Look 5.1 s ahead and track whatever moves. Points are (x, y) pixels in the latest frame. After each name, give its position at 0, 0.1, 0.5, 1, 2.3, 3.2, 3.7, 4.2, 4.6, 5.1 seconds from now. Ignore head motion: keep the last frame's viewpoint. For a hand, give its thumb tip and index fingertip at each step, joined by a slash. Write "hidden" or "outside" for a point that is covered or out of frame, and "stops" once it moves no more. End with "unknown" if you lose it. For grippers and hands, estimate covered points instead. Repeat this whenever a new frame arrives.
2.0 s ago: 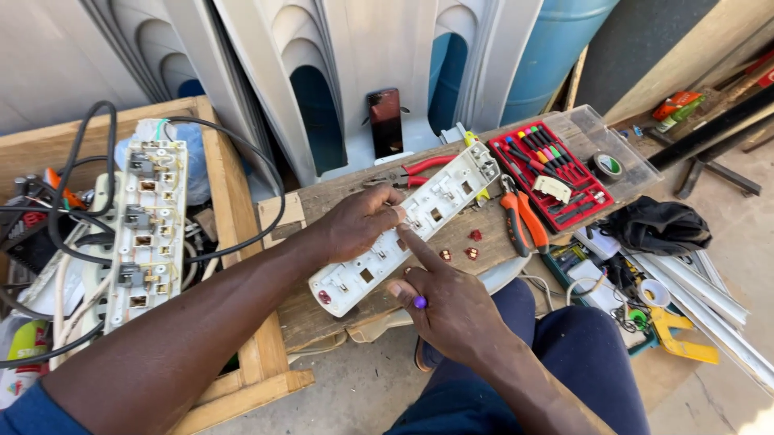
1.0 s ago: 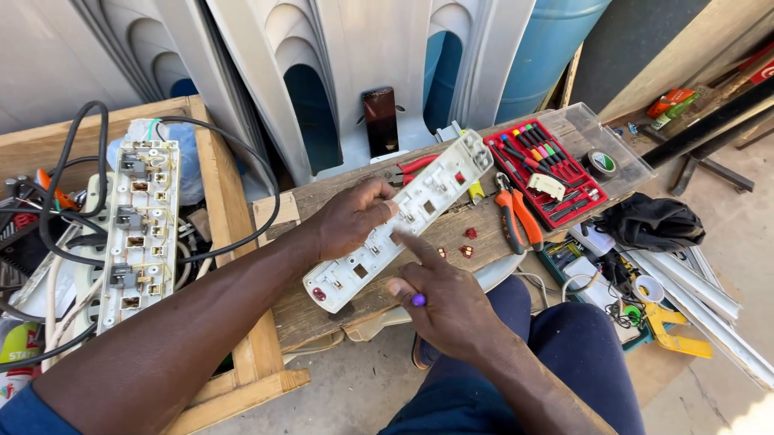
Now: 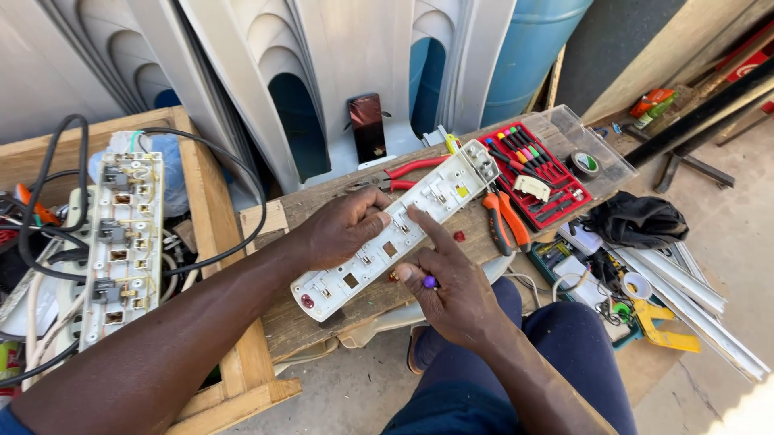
white power strip cover: (395, 230) (395, 233) (397, 242) (401, 253) (391, 258) (388, 254) stops
small purple-capped screwdriver: (429, 282) (436, 277) (444, 272) (445, 265) (464, 260) (441, 283) (450, 282) (483, 271) (471, 277) (477, 265)
left hand: (387, 219)/(393, 218) (386, 218)/(395, 221) (388, 224)/(396, 225) (396, 239)/(402, 237) (393, 244)/(395, 243) (389, 239)/(391, 237) stops
right hand: (400, 259)/(409, 279) (403, 264)/(418, 276) (416, 254)/(424, 266) (411, 249)/(429, 261) (432, 250)/(460, 265) (406, 276)/(415, 285) (416, 272)/(430, 282) (438, 255)/(454, 274) (431, 272)/(443, 280) (443, 258)/(459, 272)

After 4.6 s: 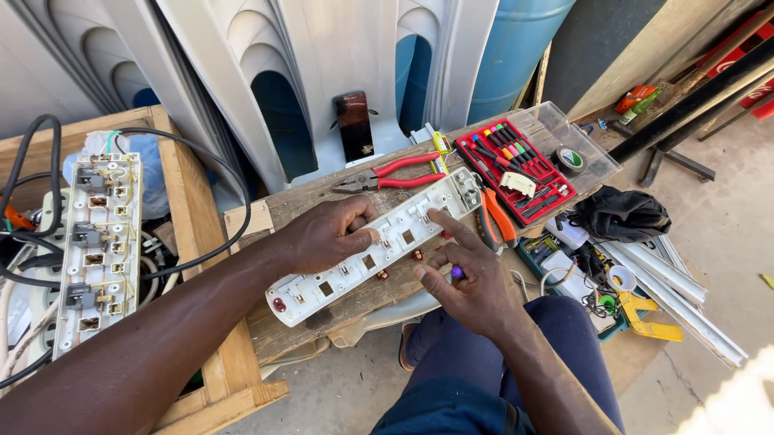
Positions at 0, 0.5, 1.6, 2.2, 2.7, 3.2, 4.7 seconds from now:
small purple-capped screwdriver: (457, 272) (463, 261) (461, 250) (413, 268) (344, 330) (346, 328) (363, 342)
left hand: (372, 235)/(378, 232) (374, 234)/(381, 231) (379, 239)/(390, 237) (383, 221)/(395, 234) (379, 228)/(391, 232) (384, 227)/(381, 235) (375, 211)/(379, 213)
right hand: (417, 268)/(430, 276) (430, 254)/(446, 267) (452, 237)/(432, 233) (415, 267)/(393, 253) (348, 325)/(330, 315) (352, 319)/(325, 317) (361, 331)/(319, 328)

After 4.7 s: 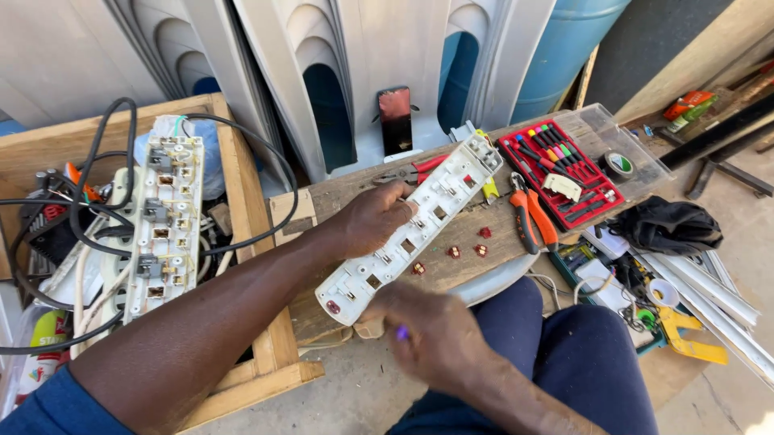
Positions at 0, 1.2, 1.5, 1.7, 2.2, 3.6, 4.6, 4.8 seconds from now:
white power strip cover: (410, 227) (395, 215) (386, 231) (380, 237) (384, 247) (383, 259) stops
small purple-capped screwdriver: (402, 334) (489, 270) (446, 280) (437, 277) (438, 279) (403, 278) (354, 282) (358, 280)
left hand: (416, 207)/(419, 209) (394, 199)/(401, 193) (391, 213)/(397, 201) (384, 211)/(391, 200) (389, 226)/(396, 219) (384, 231)/(388, 236) (377, 216)/(377, 223) (358, 220)/(355, 228)
right hand: (400, 323)/(361, 316) (459, 261)/(455, 250) (426, 276)/(421, 266) (421, 271)/(414, 265) (419, 274)/(414, 273) (383, 276)/(376, 272) (339, 297)/(330, 293) (343, 293)/(333, 289)

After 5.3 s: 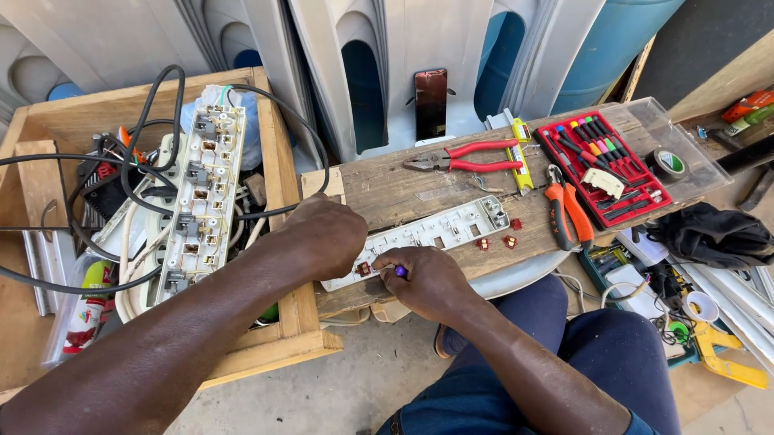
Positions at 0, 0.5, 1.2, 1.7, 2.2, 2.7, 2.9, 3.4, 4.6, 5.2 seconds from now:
small purple-capped screwdriver: (400, 271) (393, 273) (394, 272) (390, 273) (390, 275) (387, 276) (386, 276) (382, 277) (503, 249) (497, 255)
left hand: (335, 248)/(338, 260) (345, 258)/(345, 262) (343, 256)/(342, 257) (352, 260)/(351, 262) (354, 259)/(351, 265) (348, 255)/(343, 261) (347, 253)/(345, 261) (347, 252)/(344, 259) (366, 225)/(373, 218) (369, 226)/(374, 218)
right hand: (389, 269)/(376, 264) (383, 270)/(374, 265) (384, 268)/(378, 262) (380, 270)/(377, 266) (379, 268)/(376, 265) (380, 270)/(373, 269) (378, 271)/(371, 269) (377, 273)/(370, 271) (490, 249)/(485, 238) (478, 249)/(476, 242)

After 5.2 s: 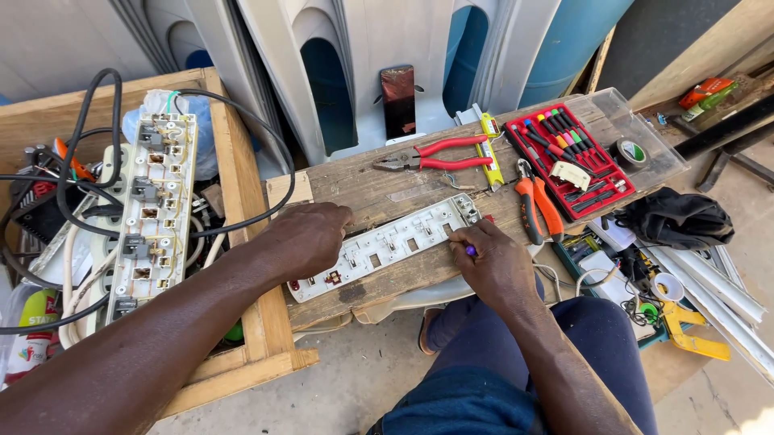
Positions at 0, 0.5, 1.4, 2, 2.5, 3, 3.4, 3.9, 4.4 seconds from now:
small purple-capped screwdriver: (470, 251) (455, 256) (380, 257) (391, 254) (387, 255) (412, 247) (419, 246) (531, 217) (515, 232)
left hand: (338, 231)/(345, 221) (337, 230)/(344, 221) (333, 242)/(342, 236) (352, 256)/(349, 261) (352, 258)/(348, 259) (359, 257)/(353, 255) (365, 263)/(358, 258) (367, 261)/(358, 264) (369, 257)/(361, 263)
right hand: (452, 247)/(450, 240) (440, 254)/(438, 246) (370, 261)/(373, 262) (377, 258)/(380, 258) (374, 257)/(378, 259) (402, 246)/(400, 249) (410, 245)/(402, 241) (508, 213)/(501, 201) (494, 238)/(487, 230)

